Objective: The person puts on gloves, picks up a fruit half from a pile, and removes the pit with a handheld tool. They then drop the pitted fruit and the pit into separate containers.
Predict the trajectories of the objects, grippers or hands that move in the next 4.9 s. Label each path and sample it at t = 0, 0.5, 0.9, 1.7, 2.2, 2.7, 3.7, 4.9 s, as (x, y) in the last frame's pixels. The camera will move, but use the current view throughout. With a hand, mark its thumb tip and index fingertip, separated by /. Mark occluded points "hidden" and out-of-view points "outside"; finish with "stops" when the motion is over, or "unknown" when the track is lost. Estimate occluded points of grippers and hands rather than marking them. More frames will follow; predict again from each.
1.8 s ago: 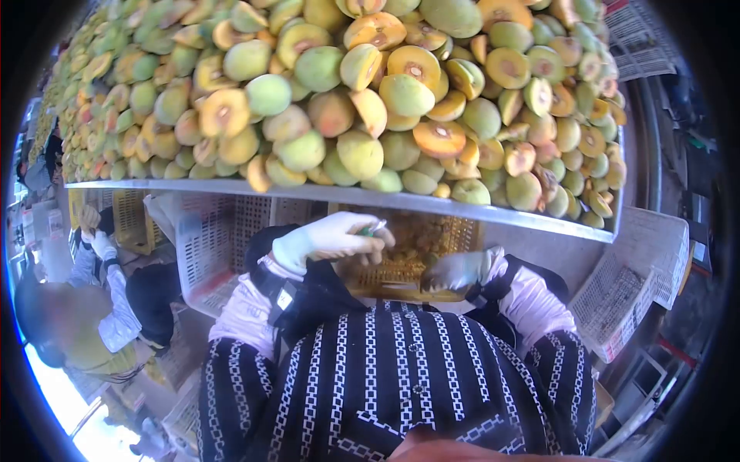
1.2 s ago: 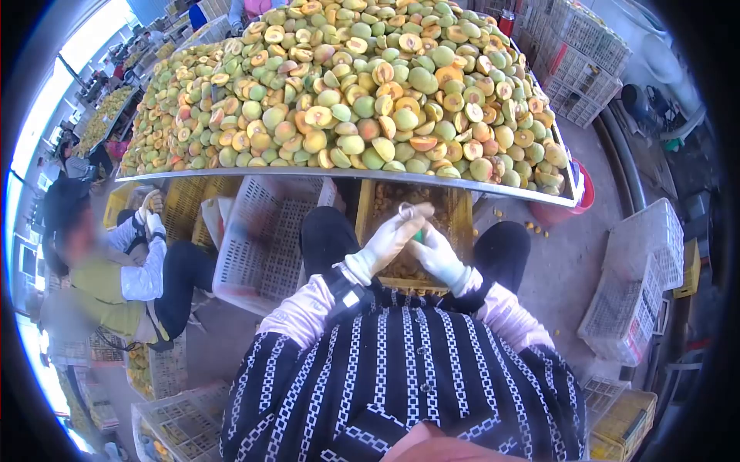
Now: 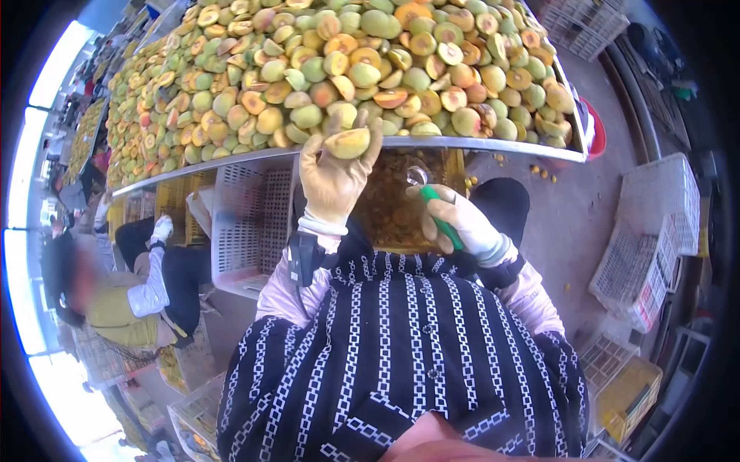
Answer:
green-handled pitting tool: (431, 196) (454, 197) (438, 190) (431, 192) (423, 197) (423, 192) (412, 196) (403, 195)
yellow peach half: (347, 143) (425, 177) (420, 178) (410, 181) (408, 184) (408, 176) (402, 179) (393, 182)
left hand: (315, 133)/(340, 114) (400, 148)/(432, 142) (395, 149)/(425, 146) (386, 150)/(420, 155) (388, 148)/(419, 160) (395, 141)/(422, 155) (389, 145)/(412, 160) (382, 158)/(404, 168)
right hand: (436, 202)/(412, 193) (452, 210)/(461, 179) (440, 205)/(447, 178) (436, 206)/(442, 190) (429, 214)/(432, 202) (420, 203)/(430, 191) (413, 210)/(417, 198) (408, 206)/(412, 198)

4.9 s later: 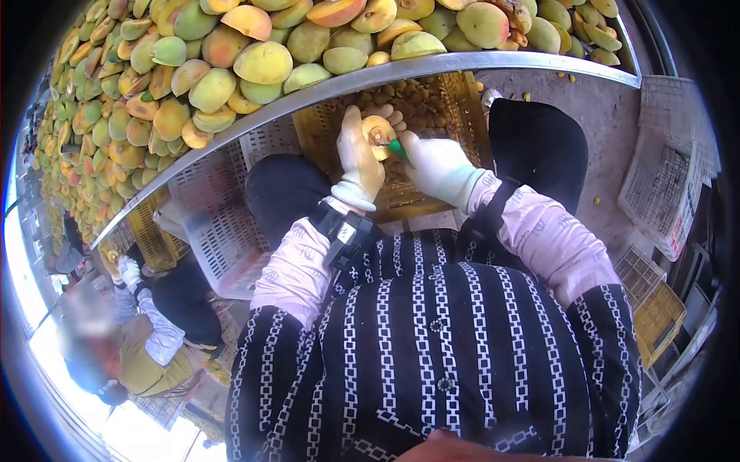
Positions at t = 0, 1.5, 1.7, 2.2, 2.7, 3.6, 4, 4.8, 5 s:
green-handled pitting tool: (397, 148) (411, 142) (427, 128) (426, 114) (419, 130) (402, 143) (405, 140) (440, 111) (430, 129)
yellow peach half: (377, 136) (384, 132) (376, 127) (379, 126) (385, 121) (382, 129) (380, 126) (400, 128) (384, 124)
left hand: (351, 105)/(388, 109) (360, 100)/(391, 101) (354, 103)/(382, 96) (357, 109)/(384, 96) (360, 102)/(392, 89) (361, 106)/(377, 102) (358, 101)/(380, 96) (374, 99)/(408, 96) (354, 100)/(386, 91)
right hand: (408, 163)/(410, 149) (423, 152)/(427, 141) (415, 147)/(424, 144) (419, 131)/(423, 116) (416, 146)/(428, 128) (408, 159)/(412, 141) (402, 165)/(403, 151) (423, 122)/(425, 103) (424, 139)/(430, 112)

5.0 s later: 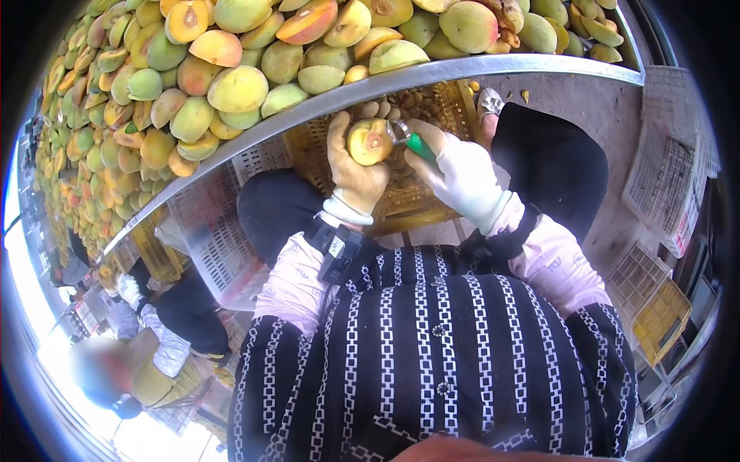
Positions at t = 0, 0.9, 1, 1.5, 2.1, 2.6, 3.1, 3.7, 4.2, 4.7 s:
green-handled pitting tool: (417, 146) (402, 167) (397, 162) (404, 162) (396, 169) (409, 165) (406, 167) (404, 162) (409, 147) (416, 148)
yellow peach half: (370, 141) (380, 155) (377, 151) (377, 148) (378, 150) (382, 148) (386, 150) (391, 141) (377, 148) (368, 159)
left hand: (337, 118)/(370, 105) (355, 119)/(388, 132) (349, 119)/(380, 129) (357, 118)/(386, 120) (362, 115)/(391, 124) (372, 114)/(403, 122) (375, 118)/(402, 127) (381, 114)/(396, 118) (358, 123)/(377, 129) (344, 136)/(376, 134)
right hand: (411, 156)/(417, 127) (409, 183)/(407, 159) (406, 180)/(406, 159) (402, 194)/(406, 189) (388, 196)/(399, 202) (402, 193)/(411, 200) (394, 190)/(404, 194) (394, 185)/(405, 193) (400, 161)/(412, 151) (418, 161)/(424, 143)

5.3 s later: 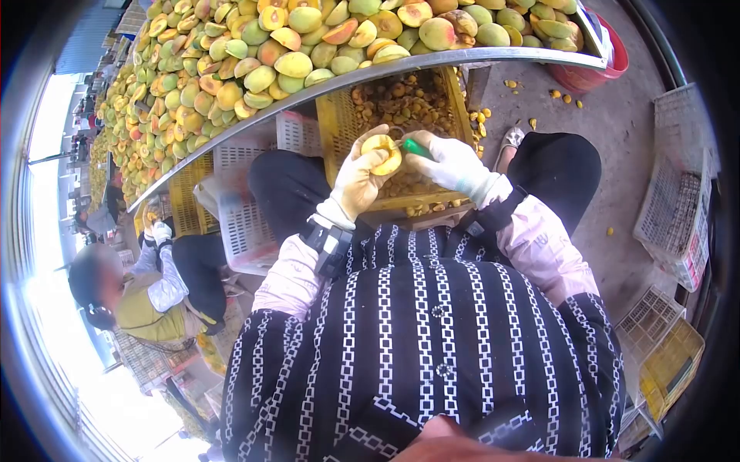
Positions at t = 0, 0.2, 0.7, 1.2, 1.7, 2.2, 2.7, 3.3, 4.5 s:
green-handled pitting tool: (413, 148) (441, 122) (407, 128) (406, 145) (411, 139) (411, 142) (415, 140) (408, 136) (410, 91)
yellow peach half: (380, 155) (385, 158) (379, 145) (386, 164) (218, 182) hidden hidden hidden hidden
yellow-green peach half: (294, 64) (294, 64) (294, 64) (294, 64) (294, 64) (301, 67) (281, 52) (274, 74) (309, 86)
left hand: (379, 151)/(383, 130) (388, 158)/(389, 136) (385, 147)/(382, 127) (392, 169)/(396, 159) (227, 178)/(210, 167) (293, 78)/(300, 50) (277, 52)/(267, 42) (264, 70)/(271, 58) (270, 85)/(302, 61)
right hand: (414, 154)/(417, 138) (429, 136)/(438, 123) (398, 140)/(402, 127) (407, 150)/(404, 132) (414, 149)/(415, 134) (415, 154)/(410, 134) (417, 152)/(416, 132) (414, 149)/(405, 133) (410, 103)/(400, 84)

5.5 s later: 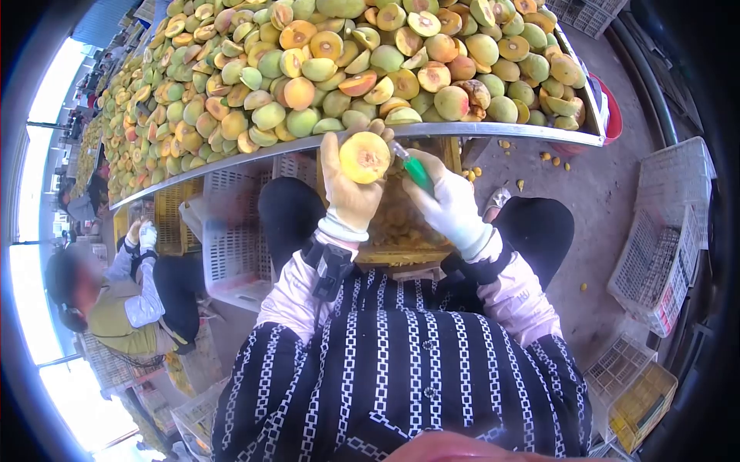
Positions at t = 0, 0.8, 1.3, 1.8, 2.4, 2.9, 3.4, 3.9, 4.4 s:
green-handled pitting tool: (415, 171) (396, 194) (398, 198) (404, 201) (412, 205) (429, 179) (434, 193) (428, 195) (428, 205)
yellow-green peach half: (364, 157) (379, 180) (385, 177) (385, 177) (363, 157) (402, 192) (391, 209) (397, 226) (222, 202)
brown peach pit: (367, 158) (382, 181) (386, 178) (386, 180) (393, 183) hidden hidden hidden hidden
left hand: (325, 138)/(365, 122) (362, 132)/(394, 154) (373, 142)/(395, 150) (373, 138)/(407, 157) (345, 133)/(377, 137) (386, 161)/(422, 182) (402, 206)/(402, 187) (403, 223)/(411, 217) (239, 195)/(214, 172)
right hand: (408, 184)/(412, 153) (403, 210)/(408, 201) (395, 214)/(406, 196) (394, 223)/(396, 217) (407, 215)/(408, 215) (416, 191)/(414, 181) (429, 205)/(431, 184) (429, 206)/(429, 184) (430, 215)/(430, 197)

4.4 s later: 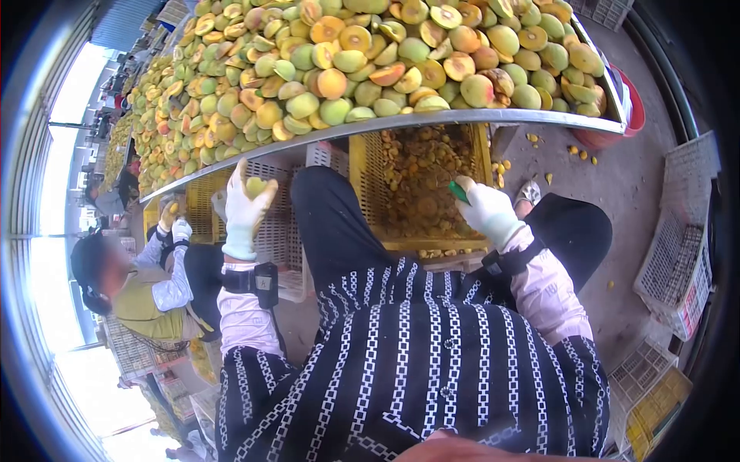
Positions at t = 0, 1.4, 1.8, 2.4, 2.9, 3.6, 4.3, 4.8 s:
green-handled pitting tool: (458, 191) (459, 156) (461, 158) (445, 163) (454, 159) (451, 188) (453, 188) (461, 180)
orange-red peach half: (332, 83) (437, 151) (446, 154) (437, 159) (444, 155) (435, 162) (445, 160) (406, 161)
left hand: (273, 178)/(249, 157) (420, 125)/(448, 119) (427, 128)/(459, 121) (418, 127)/(452, 133) (422, 125)/(456, 124) (426, 126)/(452, 141) (433, 133)/(451, 140) (387, 141)/(414, 141)
right hand: (459, 201)/(460, 184) (478, 187)/(470, 150) (480, 191)/(470, 150) (464, 201)/(457, 159) (465, 193)/(466, 151) (448, 206)/(449, 163) (446, 203)/(446, 199) (460, 189)/(474, 186)

